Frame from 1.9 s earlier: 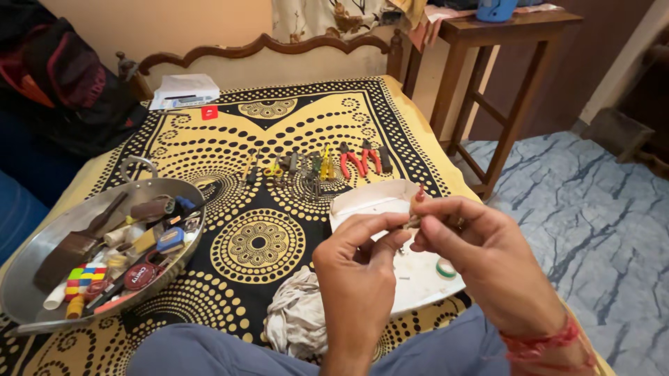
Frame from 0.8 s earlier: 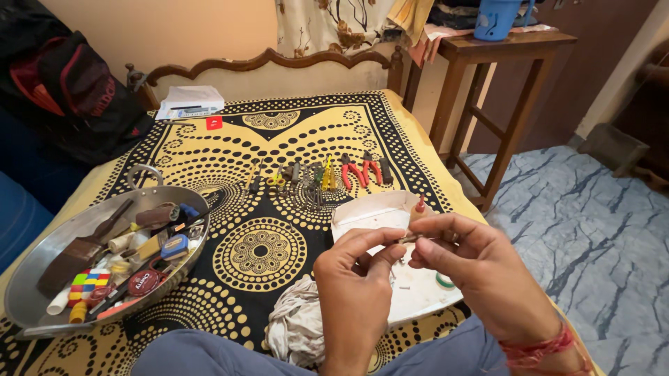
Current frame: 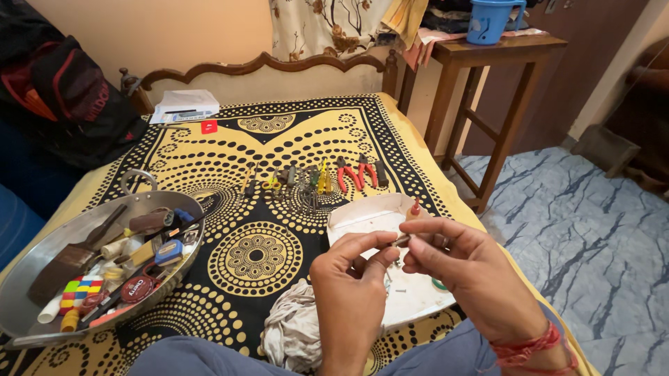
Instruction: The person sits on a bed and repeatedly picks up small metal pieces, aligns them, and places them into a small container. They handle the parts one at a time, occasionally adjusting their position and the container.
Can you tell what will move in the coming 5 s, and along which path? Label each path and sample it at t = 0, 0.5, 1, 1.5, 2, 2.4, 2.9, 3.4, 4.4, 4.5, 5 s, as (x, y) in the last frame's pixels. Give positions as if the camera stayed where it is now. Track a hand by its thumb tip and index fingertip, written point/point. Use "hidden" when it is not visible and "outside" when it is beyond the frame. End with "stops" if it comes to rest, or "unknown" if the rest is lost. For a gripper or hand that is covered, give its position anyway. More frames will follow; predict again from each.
small metal bolt: (401, 240) (415, 242) (432, 250) (423, 260) (416, 258) (413, 248) (408, 248) (431, 254) (445, 235) (445, 240) (418, 243)
left hand: (398, 254)/(396, 239) (409, 256)/(409, 239) (424, 261)/(423, 246) (416, 274)/(415, 259) (411, 268)/(408, 254) (404, 259)/(402, 245) (397, 255)/(395, 240) (416, 258)/(411, 238) (427, 243)/(425, 219) (427, 248)/(427, 224) (405, 253)/(400, 233)
right hand: (421, 242)/(404, 233) (437, 236)/(420, 232) (449, 249)/(433, 234) (445, 248)/(422, 248) (434, 250)/(414, 243) (435, 237)/(414, 235) (432, 231)/(410, 220) (452, 225)/(427, 232) (460, 222)/(433, 212) (460, 229)/(436, 214) (439, 240)/(418, 229)

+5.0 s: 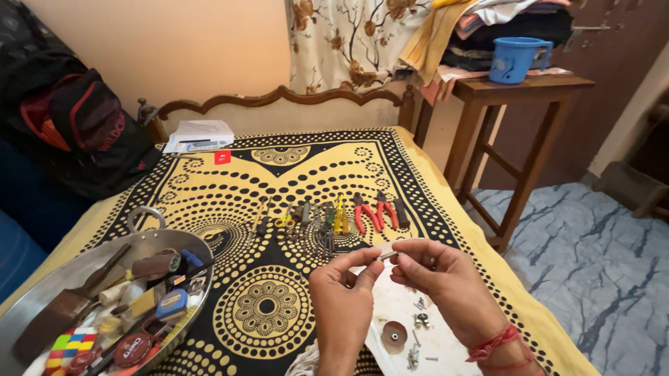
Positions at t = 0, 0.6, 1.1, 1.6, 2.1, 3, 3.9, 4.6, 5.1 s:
small metal bolt: (387, 256) (383, 285) (345, 268) (340, 260) (346, 264) (351, 262) (289, 238) stops
small brownish metal bolt: (445, 268) (445, 268) (445, 268) (445, 268) (445, 268) (445, 268) (445, 268) (410, 261) (387, 256)
left hand: (382, 264)/(379, 251) (380, 294)/(378, 284) (348, 271)/(343, 266) (338, 266)/(338, 256) (329, 272)/(320, 263) (342, 260)/(340, 253) (410, 265)/(407, 260) (381, 279)/(381, 274) (380, 276)/(377, 279)
right hand: (404, 257)/(393, 249) (415, 338)/(420, 335) (400, 300)/(402, 290) (343, 256)/(340, 260) (346, 258)/(348, 257) (350, 256)/(354, 256) (463, 285)/(468, 279) (407, 256)/(408, 255) (394, 271)/(393, 262)

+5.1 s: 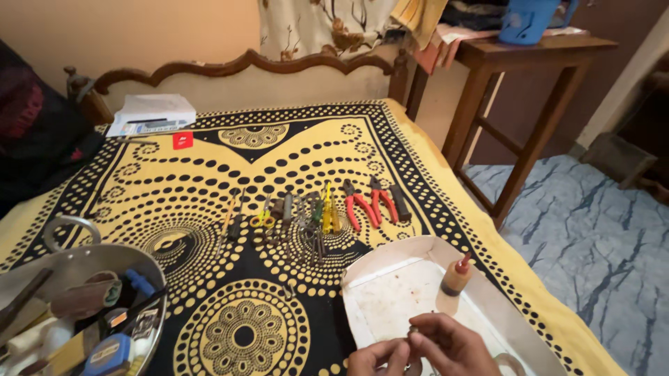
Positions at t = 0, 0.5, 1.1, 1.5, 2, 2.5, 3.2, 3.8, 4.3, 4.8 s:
small brownish metal bolt: (412, 333) (400, 331) (386, 329) (383, 328) (387, 326) (398, 316) (400, 311) (401, 306) stops
left hand: (399, 342)/(394, 341) (388, 341)/(391, 338) (376, 333)/(381, 334) (374, 328)/(381, 330) (377, 327)/(384, 330) (392, 322)/(392, 317) (392, 316)/(386, 331) (388, 302)/(395, 324) (388, 304)/(390, 314) (388, 303)/(388, 315)
right hand: (415, 338)/(413, 323) (400, 341)/(399, 336) (423, 330)/(415, 321) (429, 330)/(415, 315) (423, 334)/(419, 331) (411, 316)/(399, 335) (399, 328)/(396, 342) (411, 317)/(408, 311) (415, 311)/(406, 308) (410, 306)/(399, 307)

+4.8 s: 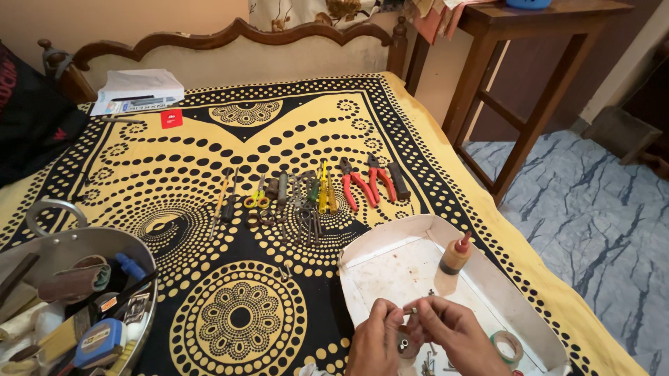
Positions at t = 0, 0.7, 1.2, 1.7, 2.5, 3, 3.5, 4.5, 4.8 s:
small brownish metal bolt: (409, 311) (400, 314) (385, 307) (367, 297) (330, 260) hidden hidden (297, 270) (297, 270)
left hand: (396, 308)/(396, 319) (392, 313)/(389, 317) (376, 310)/(379, 318) (360, 301)/(365, 310) (322, 265)/(337, 283) (244, 305)/(265, 304) (264, 304)/(279, 299) (418, 314)/(409, 303) (407, 319)/(401, 309)
right hand: (418, 309)/(407, 309) (414, 315)/(401, 310) (417, 319)/(402, 314) (411, 334)/(412, 331) (339, 271)/(329, 271) (284, 270)/(286, 264) (285, 273)/(288, 270) (444, 293)/(450, 287) (430, 315)/(442, 314)

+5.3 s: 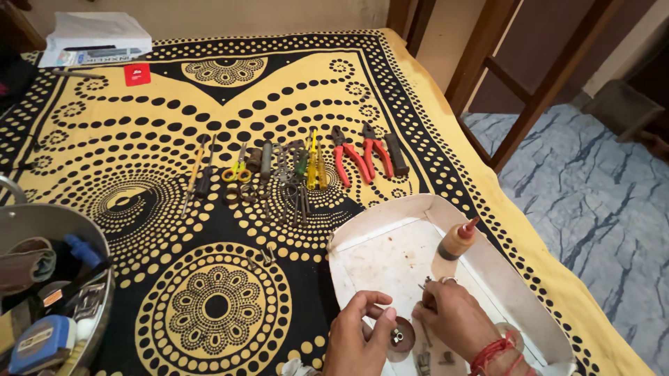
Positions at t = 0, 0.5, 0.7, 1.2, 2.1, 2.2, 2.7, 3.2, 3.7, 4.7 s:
small silver bolt with nut: hidden hidden (430, 315) (413, 292) (385, 302) (385, 300) (380, 298) (385, 297) (381, 293) (381, 287)
left hand: (390, 314)/(386, 304) (388, 313)/(384, 303) (387, 313)/(384, 303) (388, 314)/(386, 304) (383, 306)/(384, 291) (384, 304)/(383, 290) (375, 304)/(377, 291) (370, 304)/(378, 291) (367, 301)/(373, 283) (376, 297)/(373, 283)
right hand: (418, 309)/(428, 306) (424, 295)/(426, 292) (430, 312)/(446, 309) (415, 298)/(421, 306) (392, 295)/(385, 310) (392, 295)/(385, 307) (388, 297)/(381, 310) (389, 288)/(381, 305) (389, 288)/(383, 306) (393, 288)/(384, 292)

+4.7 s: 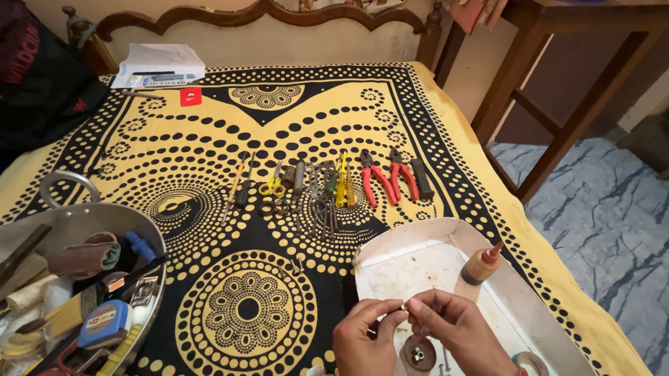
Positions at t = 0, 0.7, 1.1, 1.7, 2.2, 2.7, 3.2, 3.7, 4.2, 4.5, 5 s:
right hand: (416, 307)/(407, 312) (419, 310)/(409, 296) (414, 315)/(407, 301) (420, 296)/(405, 308) (411, 299)/(404, 310) (408, 301)/(401, 313) (409, 301)/(403, 315) (409, 304)/(401, 310) (410, 308)/(401, 301) (419, 290)/(401, 305) (417, 296)/(398, 301)

